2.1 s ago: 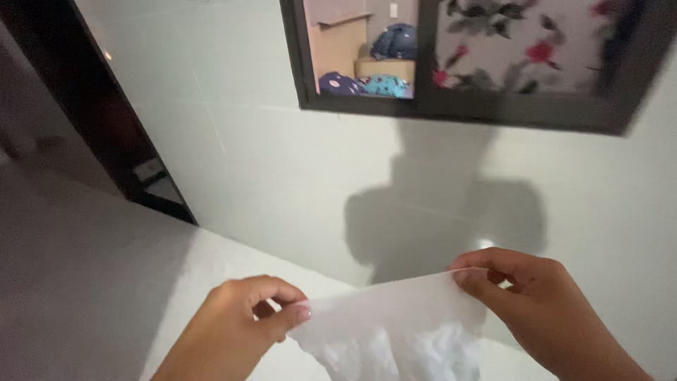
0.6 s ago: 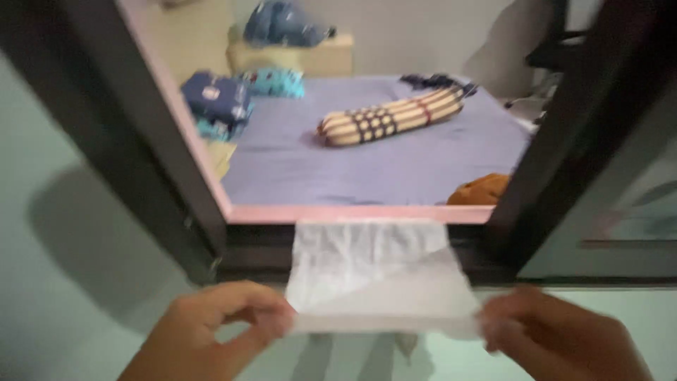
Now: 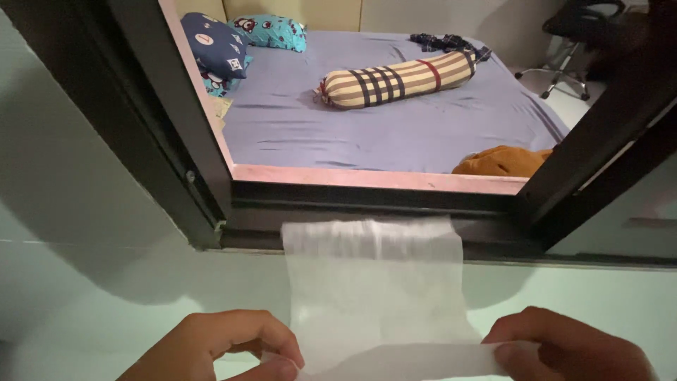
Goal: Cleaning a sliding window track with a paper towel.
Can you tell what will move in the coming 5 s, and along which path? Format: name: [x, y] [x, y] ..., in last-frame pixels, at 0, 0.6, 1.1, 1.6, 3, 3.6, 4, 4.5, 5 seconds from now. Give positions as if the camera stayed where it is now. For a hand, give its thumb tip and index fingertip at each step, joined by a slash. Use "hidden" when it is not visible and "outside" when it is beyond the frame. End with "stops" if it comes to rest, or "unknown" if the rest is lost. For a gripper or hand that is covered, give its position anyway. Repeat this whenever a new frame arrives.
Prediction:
white paper towel: [379, 305] [419, 245] [435, 137] [394, 263] [393, 232] [388, 229] [368, 227] [355, 225] [346, 230]
left hand: [292, 373]/[290, 376] [285, 181]/[290, 176] [285, 145]/[292, 153] [299, 319]/[303, 316] [311, 193]/[309, 163] [311, 204]/[307, 220] [285, 186]/[289, 187] [274, 179]/[285, 182] [277, 211]/[283, 220]
right hand: [506, 355]/[493, 363] [542, 144]/[532, 152] [619, 130]/[596, 147] [521, 308]/[503, 314] [462, 195]/[454, 157] [460, 198]/[463, 201] [462, 218]/[467, 215] [439, 203]/[437, 200] [430, 198]/[433, 202]

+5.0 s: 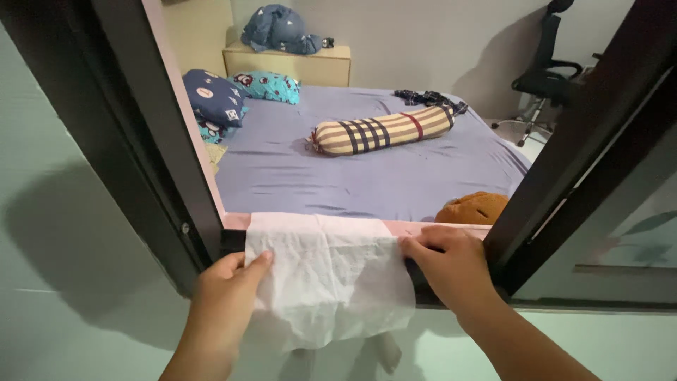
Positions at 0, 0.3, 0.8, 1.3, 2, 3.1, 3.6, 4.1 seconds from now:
white paper towel: [328, 277] [314, 281] [314, 279] [323, 252] [361, 189] [353, 272] [362, 280] [329, 283]
left hand: [264, 259]/[270, 267] [247, 265]/[252, 277] [238, 271]/[245, 276] [243, 226]/[243, 229] [265, 145]/[263, 151] [280, 219]/[277, 211] [344, 275]/[343, 237] [334, 342]/[336, 344]
right hand: [404, 246]/[408, 250] [402, 249]/[401, 249] [391, 259]/[394, 255] [425, 207]/[416, 207] [470, 151]/[466, 160] [416, 228]/[416, 240] [390, 271]/[379, 243] [369, 264]/[362, 253]

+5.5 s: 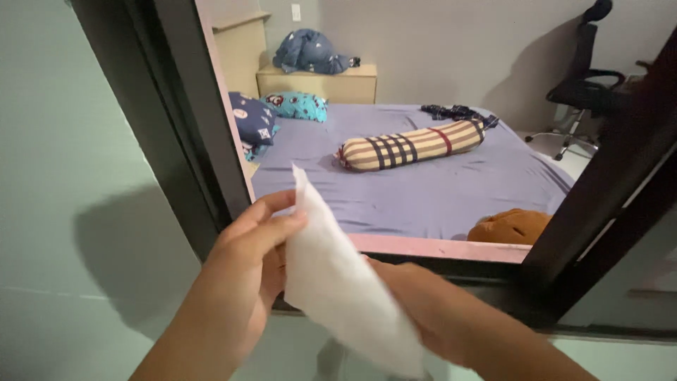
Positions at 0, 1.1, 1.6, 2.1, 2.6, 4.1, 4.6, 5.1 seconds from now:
white paper towel: [341, 284] [353, 307] [371, 224] [373, 200] [396, 179] [406, 205] [398, 198] [390, 195]
left hand: [293, 216]/[311, 200] [287, 228]/[307, 209] [307, 183]/[316, 185] [310, 157]/[363, 174] [346, 150]/[374, 168] [372, 165]/[384, 192] [378, 183]/[383, 192] [367, 174]/[371, 172]
right hand: [357, 270]/[340, 294] [423, 227]/[421, 203] [445, 199]/[424, 201] [434, 155]/[415, 148] [447, 144]/[414, 154] [437, 182]/[428, 172] [460, 161]/[425, 169] [435, 186]/[428, 183]

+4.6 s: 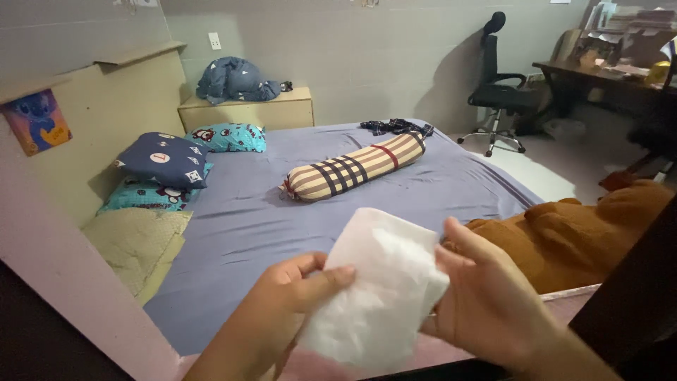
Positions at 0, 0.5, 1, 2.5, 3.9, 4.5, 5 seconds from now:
white paper towel: [376, 288] [363, 286] [379, 320] outside outside outside outside
left hand: [344, 275]/[353, 278] [327, 265]/[330, 253] [297, 329]/[317, 298] outside outside outside outside
right hand: [449, 223]/[403, 236] [426, 269]/[408, 251] [440, 318]/[467, 216] outside outside outside outside

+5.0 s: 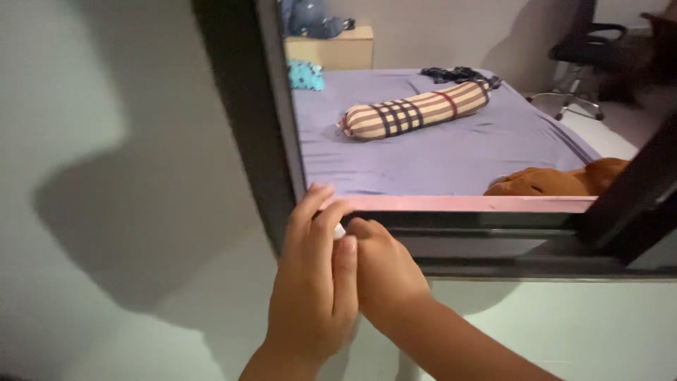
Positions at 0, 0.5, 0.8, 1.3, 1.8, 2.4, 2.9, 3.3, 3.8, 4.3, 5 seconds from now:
white paper towel: [340, 231] [553, 241] [440, 240] [390, 239] [539, 241] [381, 244] [493, 245] [379, 242] [468, 242] [435, 239] [368, 236]
left hand: [349, 243]/[353, 207] [380, 253]/[369, 217] [378, 253]/[364, 215] [366, 260]/[358, 223] [366, 260]/[362, 224] [360, 268]/[367, 233] [364, 268]/[369, 233] [365, 268]/[365, 223] [363, 264]/[366, 235] [363, 262]/[366, 229] [370, 260]/[360, 225]
right hand: [346, 270]/[341, 267] [582, 267]/[572, 249] [467, 266]/[451, 255] [411, 260]/[398, 251] [570, 268]/[551, 252] [402, 264]/[385, 251] [532, 272]/[512, 250] [400, 266]/[387, 251] [500, 267]/[482, 250] [462, 266]/[449, 247] [382, 258]/[365, 252]

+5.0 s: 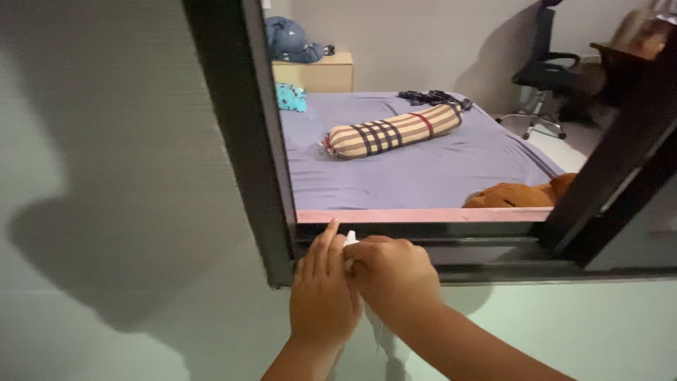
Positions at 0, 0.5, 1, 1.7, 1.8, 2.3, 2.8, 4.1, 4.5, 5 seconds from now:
white paper towel: [350, 246] [527, 255] [365, 256] [386, 254] [359, 253] [521, 250] [363, 252] [406, 254] [476, 252] [397, 250]
left hand: [352, 268]/[343, 235] [352, 271]/[349, 241] [352, 274]/[350, 243] [350, 273]/[352, 242] [349, 272]/[347, 239] [352, 274]/[350, 245] stops
right hand: [364, 266]/[348, 261] [530, 256]/[522, 259] [388, 277]/[374, 263] [419, 276]/[402, 262] [378, 275]/[363, 261] [554, 272]/[534, 259] [378, 273]/[365, 257] [445, 282]/[422, 253] [501, 274]/[484, 258] [425, 272]/[409, 260]

